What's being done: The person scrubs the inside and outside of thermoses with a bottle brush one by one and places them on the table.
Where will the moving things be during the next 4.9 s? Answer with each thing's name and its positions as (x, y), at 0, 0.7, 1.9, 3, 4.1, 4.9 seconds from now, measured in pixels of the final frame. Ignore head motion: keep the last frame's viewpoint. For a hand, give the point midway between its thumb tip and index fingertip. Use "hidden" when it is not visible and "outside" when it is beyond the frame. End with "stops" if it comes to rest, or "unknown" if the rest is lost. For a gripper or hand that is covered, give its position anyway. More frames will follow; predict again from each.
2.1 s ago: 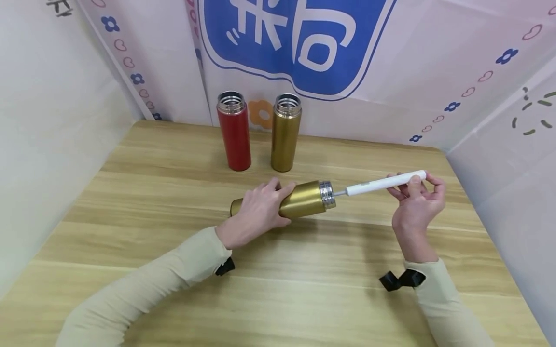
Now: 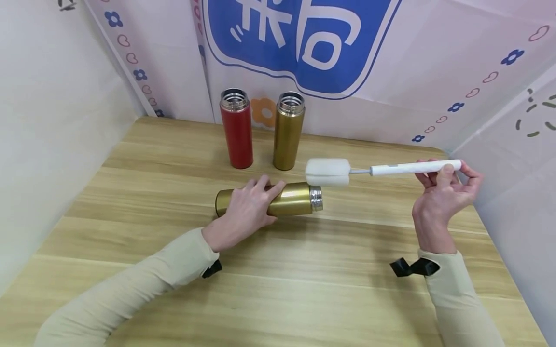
gold thermos: (269, 200) (271, 200) (266, 194) (293, 206) (281, 190) (279, 191)
white sponge bottle brush: (382, 171) (384, 171) (380, 193) (361, 173) (334, 229) (331, 229)
left hand: (273, 201) (274, 201) (269, 193) (288, 195) (267, 179) (273, 184)
right hand: (445, 161) (446, 164) (439, 170) (403, 181) (375, 202) (373, 204)

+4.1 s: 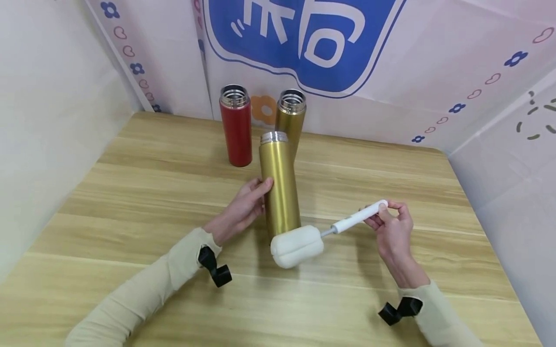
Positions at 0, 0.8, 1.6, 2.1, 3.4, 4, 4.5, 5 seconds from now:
gold thermos: (281, 190) (279, 190) (288, 199) (291, 202) (290, 201) (281, 190) stops
white sponge bottle brush: (334, 229) (331, 229) (341, 197) (349, 164) (344, 171) (330, 210) (330, 215) (330, 217)
left hand: (267, 178) (273, 183) (277, 191) (281, 195) (278, 192) (269, 185) (275, 187) (274, 189)
right hand: (375, 203) (373, 205) (384, 194) (392, 174) (389, 176) (374, 195) (374, 198) (374, 201)

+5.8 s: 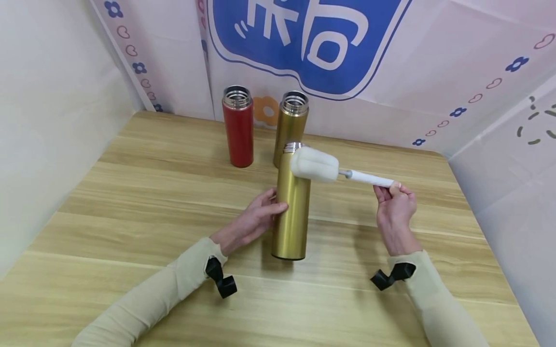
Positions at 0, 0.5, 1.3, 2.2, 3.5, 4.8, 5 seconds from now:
gold thermos: (292, 203) (291, 205) (290, 200) (283, 195) (288, 201) (285, 198) (284, 196)
white sponge bottle brush: (348, 173) (346, 170) (341, 181) (332, 229) (342, 184) (338, 192) (335, 202)
left hand: (283, 197) (287, 199) (279, 194) (277, 192) (277, 192) (276, 191) (272, 189)
right hand: (388, 184) (387, 181) (384, 184) (372, 209) (382, 189) (379, 190) (378, 195)

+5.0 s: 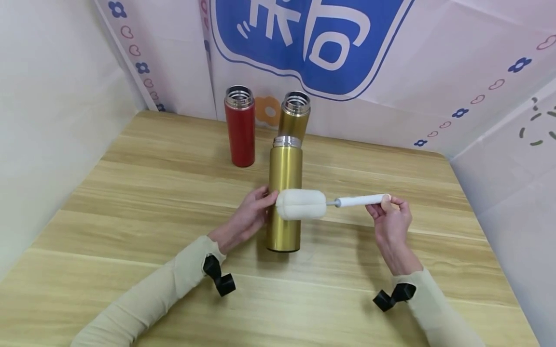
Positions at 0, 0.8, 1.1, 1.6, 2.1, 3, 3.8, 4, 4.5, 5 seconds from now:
gold thermos: (285, 196) (277, 193) (279, 193) (286, 197) (291, 204) (300, 179) (333, 151) (338, 149) (342, 146) (343, 145)
white sponge bottle brush: (336, 202) (333, 223) (334, 224) (334, 217) (348, 190) (388, 177) (399, 199) (400, 204) (397, 209) (394, 211)
left hand: (274, 189) (270, 189) (273, 190) (276, 191) (283, 197) (289, 174) (324, 148) (328, 147) stops
right hand: (379, 196) (371, 209) (372, 210) (375, 207) (387, 194) (430, 193) (441, 214) (440, 217) (436, 220) (432, 221)

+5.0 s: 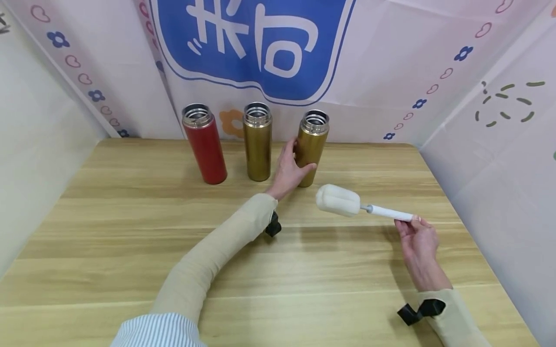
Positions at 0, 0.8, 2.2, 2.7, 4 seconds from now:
white sponge bottle brush: (368, 208) (363, 241) (364, 259) (364, 259) hidden
right hand: (405, 213) (392, 207) (344, 203) (339, 205) unknown

